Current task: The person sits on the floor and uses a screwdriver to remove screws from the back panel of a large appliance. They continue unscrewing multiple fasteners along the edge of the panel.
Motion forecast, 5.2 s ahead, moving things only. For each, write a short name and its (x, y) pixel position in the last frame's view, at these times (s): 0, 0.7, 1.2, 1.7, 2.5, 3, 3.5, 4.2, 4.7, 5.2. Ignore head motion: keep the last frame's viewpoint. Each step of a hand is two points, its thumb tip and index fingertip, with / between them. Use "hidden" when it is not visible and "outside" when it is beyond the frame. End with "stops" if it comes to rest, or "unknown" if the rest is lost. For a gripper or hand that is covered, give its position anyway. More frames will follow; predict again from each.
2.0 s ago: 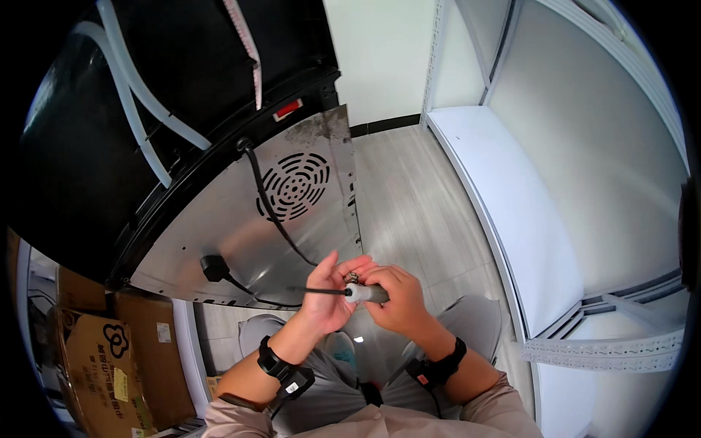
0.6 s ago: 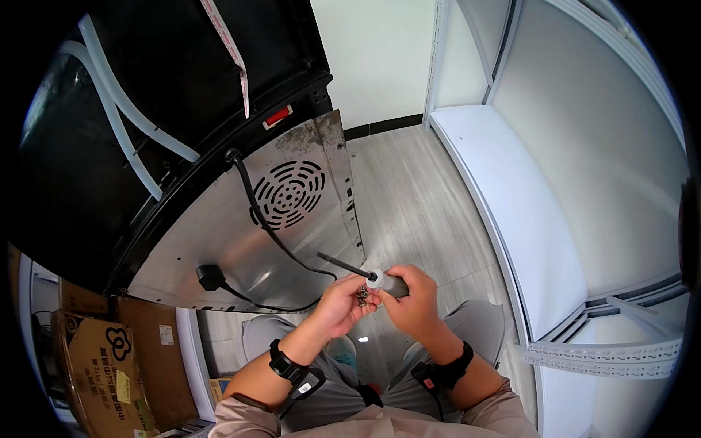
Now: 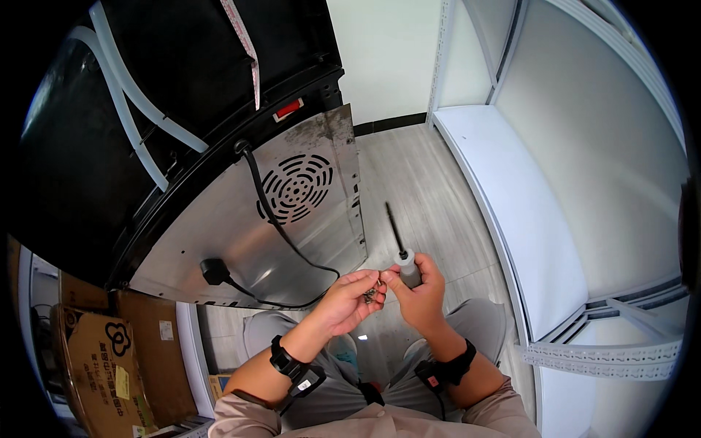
grey-handled screwdriver: (405, 260) (406, 251) (379, 259) (380, 274) (380, 284) (402, 273) (394, 263) (392, 260) stops
handful of small screws: (370, 295) (370, 301) (347, 274) hidden hidden hidden hidden hidden hidden hidden
small metal screw: hidden hidden hidden (314, 239) (320, 241) (359, 231) (360, 223) stops
left hand: (371, 271)/(384, 279) (377, 276)/(383, 285) (348, 253)/(354, 257) (309, 243)/(316, 243) (315, 241)/(323, 244) (353, 233)/(360, 234) (357, 223)/(363, 225) (355, 222)/(363, 222) (367, 227)/(374, 232) (365, 226)/(374, 235)
right hand: (387, 273)/(399, 263) (386, 272)/(393, 263) (377, 280)/(383, 270) (391, 294)/(394, 276) (394, 299)/(387, 293) (409, 292)/(416, 280) (403, 286)/(410, 270) (404, 279)/(407, 267) (402, 284)/(411, 262) (409, 280)/(410, 268)

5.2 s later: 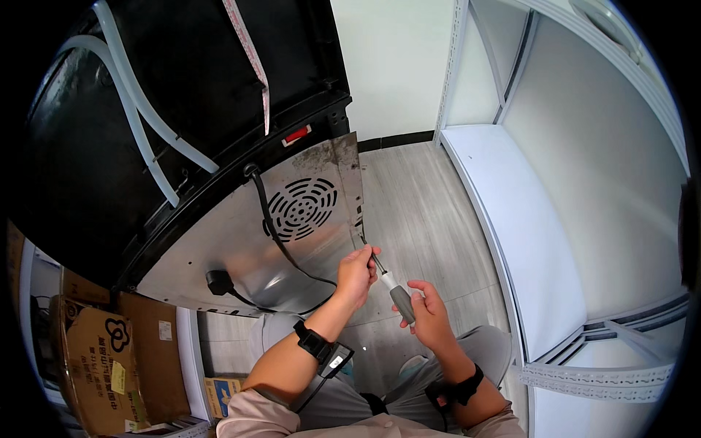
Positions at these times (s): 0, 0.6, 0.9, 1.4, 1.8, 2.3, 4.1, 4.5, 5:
grey-handled screwdriver: (388, 278) (389, 278) (392, 275) (392, 275) (391, 277) (390, 278) (394, 276) (405, 276) (419, 263)
left hand: (368, 243)/(376, 252) (370, 244)/(378, 255) (373, 242)/(377, 256) (375, 244)/(379, 257) (373, 247)/(384, 259) (377, 247)/(384, 261) (365, 235)/(372, 237) (364, 234)/(371, 236) (369, 244)/(377, 244)
right hand: (408, 299)/(410, 287) (414, 294)/(407, 287) (406, 302)/(416, 284) (410, 297)/(416, 282) (412, 296)/(409, 287) (412, 298)/(409, 288) (406, 303)/(412, 286) (418, 300)/(422, 285) (430, 291)/(435, 277)

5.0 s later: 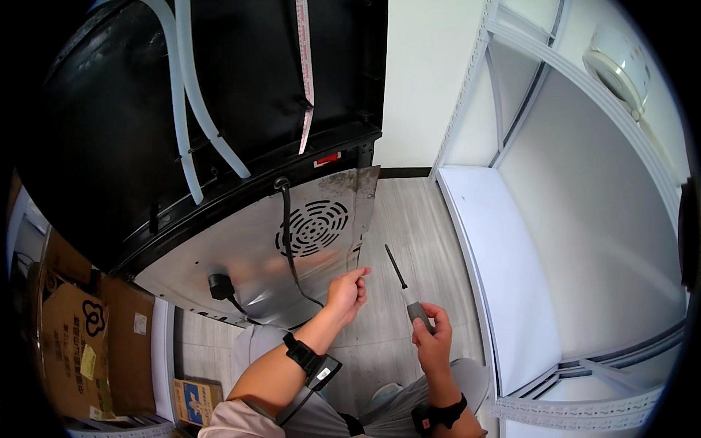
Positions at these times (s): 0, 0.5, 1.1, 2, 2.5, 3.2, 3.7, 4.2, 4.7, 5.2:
grey-handled screwdriver: (407, 293) (408, 294) (403, 296) (401, 299) (405, 301) (401, 308) (405, 310) (412, 309) (393, 307) (393, 300)
handful of small screws: hidden (359, 290) (359, 288) (360, 285) (354, 281) (346, 278) (339, 276) (339, 280) hidden hidden
small metal screw: hidden hidden hidden hidden hidden (354, 269) (360, 276) (363, 283) (358, 266) (359, 251)
left hand: (361, 270)/(368, 271) (358, 273)/(367, 271) (351, 265)/(354, 284) (359, 267)/(372, 267) (353, 268)/(366, 263) (349, 262)/(354, 268) (355, 270)/(356, 272) (362, 278)/(357, 284) (353, 258)/(359, 265) (353, 248)/(362, 251)
right hand: (416, 321)/(421, 308) (418, 321)/(422, 308) (413, 322)/(417, 310) (415, 326)/(418, 310) (420, 328)/(422, 311) (422, 330)/(422, 314) (430, 326)/(424, 316) (433, 324)/(436, 312) (411, 329)/(413, 319) (406, 327)/(413, 314)

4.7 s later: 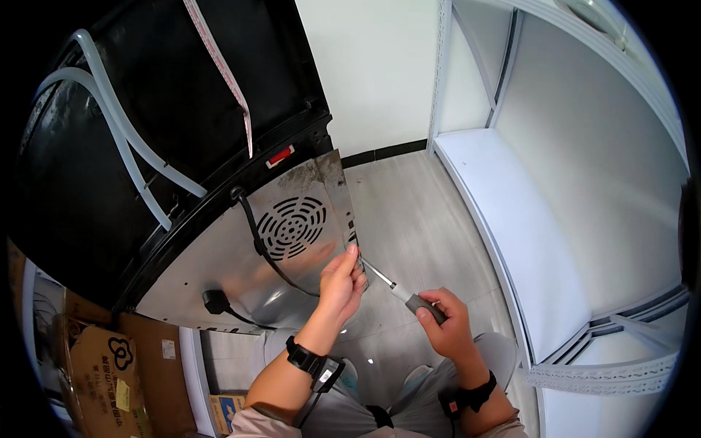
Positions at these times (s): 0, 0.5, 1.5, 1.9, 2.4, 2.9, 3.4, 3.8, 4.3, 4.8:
grey-handled screwdriver: (400, 291) (397, 285) (389, 281) (388, 277) (388, 276) (393, 271) stops
small metal screw: (358, 255) (355, 239) (347, 232) stops
left hand: (352, 247)/(359, 253) (349, 238)/(359, 239) (341, 234)/(353, 233) (340, 234)/(352, 233) (359, 244)/(372, 247) (361, 239)/(374, 248) (368, 243)/(377, 254) stops
right hand: (422, 312)/(423, 301) (416, 310)/(421, 296) (405, 310)/(413, 292) (406, 306)/(416, 289) (414, 294)/(417, 284) (425, 302)/(430, 287) (418, 310)/(439, 282) (427, 296)/(425, 283) (429, 300)/(435, 282) (420, 305)/(431, 280)

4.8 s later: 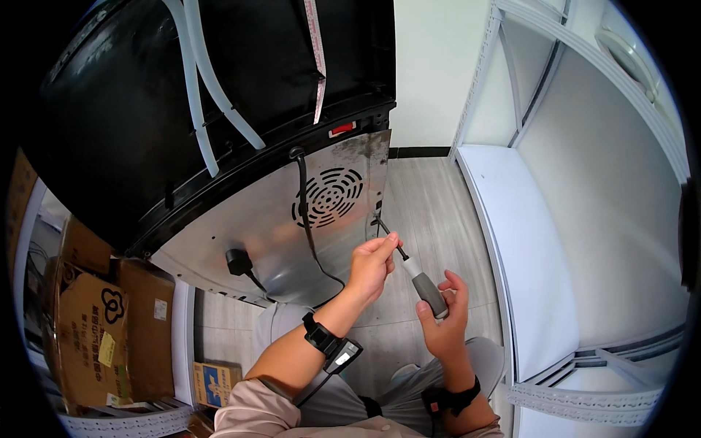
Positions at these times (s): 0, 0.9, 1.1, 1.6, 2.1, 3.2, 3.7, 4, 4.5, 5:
grey-handled screwdriver: (411, 265) (409, 267) (410, 265) (411, 265) (412, 264) (414, 265) (444, 264) (426, 277) (363, 327) (345, 325)
handful of small screws: hidden hidden hidden hidden hidden hidden hidden (388, 263) (339, 315) hidden
left hand: (393, 234)/(400, 247) (375, 215)/(388, 233) (373, 215)/(387, 232) (373, 216)/(385, 233) (376, 221)/(390, 235) (377, 217)/(390, 216) (379, 221)/(393, 220) (392, 244)/(405, 242) (339, 286)/(352, 291) (312, 283)/(317, 307)
right hand: (431, 299)/(444, 277) (423, 302)/(434, 282) (421, 304)/(453, 275) (431, 298)/(444, 279) (430, 300)/(445, 279) (431, 298)/(444, 279) (461, 299)/(469, 285) (448, 310)/(455, 296) (406, 353)/(411, 335) (385, 351)/(390, 334)

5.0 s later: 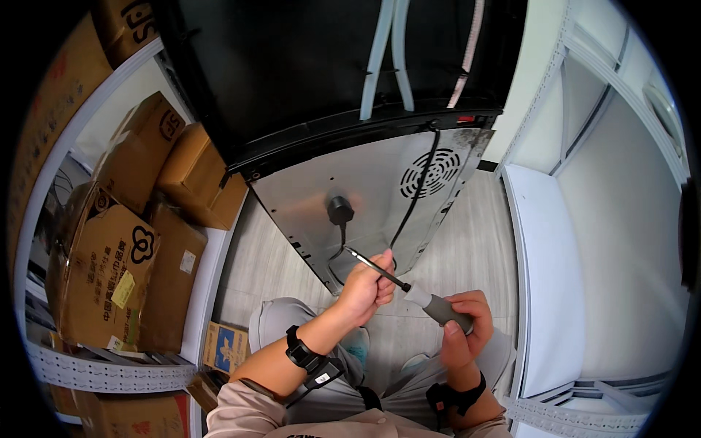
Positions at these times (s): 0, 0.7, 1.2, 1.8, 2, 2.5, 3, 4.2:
grey-handled screwdriver: (416, 293) (415, 295) (409, 297) (405, 293) (406, 292) (411, 288) (364, 313) (332, 313)
small metal screw: hidden (340, 253) (336, 259) (331, 254) (332, 253) (323, 263) (315, 273) (308, 253)
left hand: (386, 251)/(385, 276) (321, 247)/(341, 255) (313, 245)/(332, 254) (311, 240)/(327, 248) (315, 243)/(328, 249) (334, 247)/(336, 250) (308, 264)/(316, 265) (302, 254)/(314, 255)
right hand: (450, 322)/(455, 307) (451, 318)/(456, 301) (447, 319)/(452, 304) (444, 316)/(446, 302) (444, 316)/(447, 301) (445, 311)/(451, 297) (388, 345)/(390, 322) (341, 348)/(342, 319)

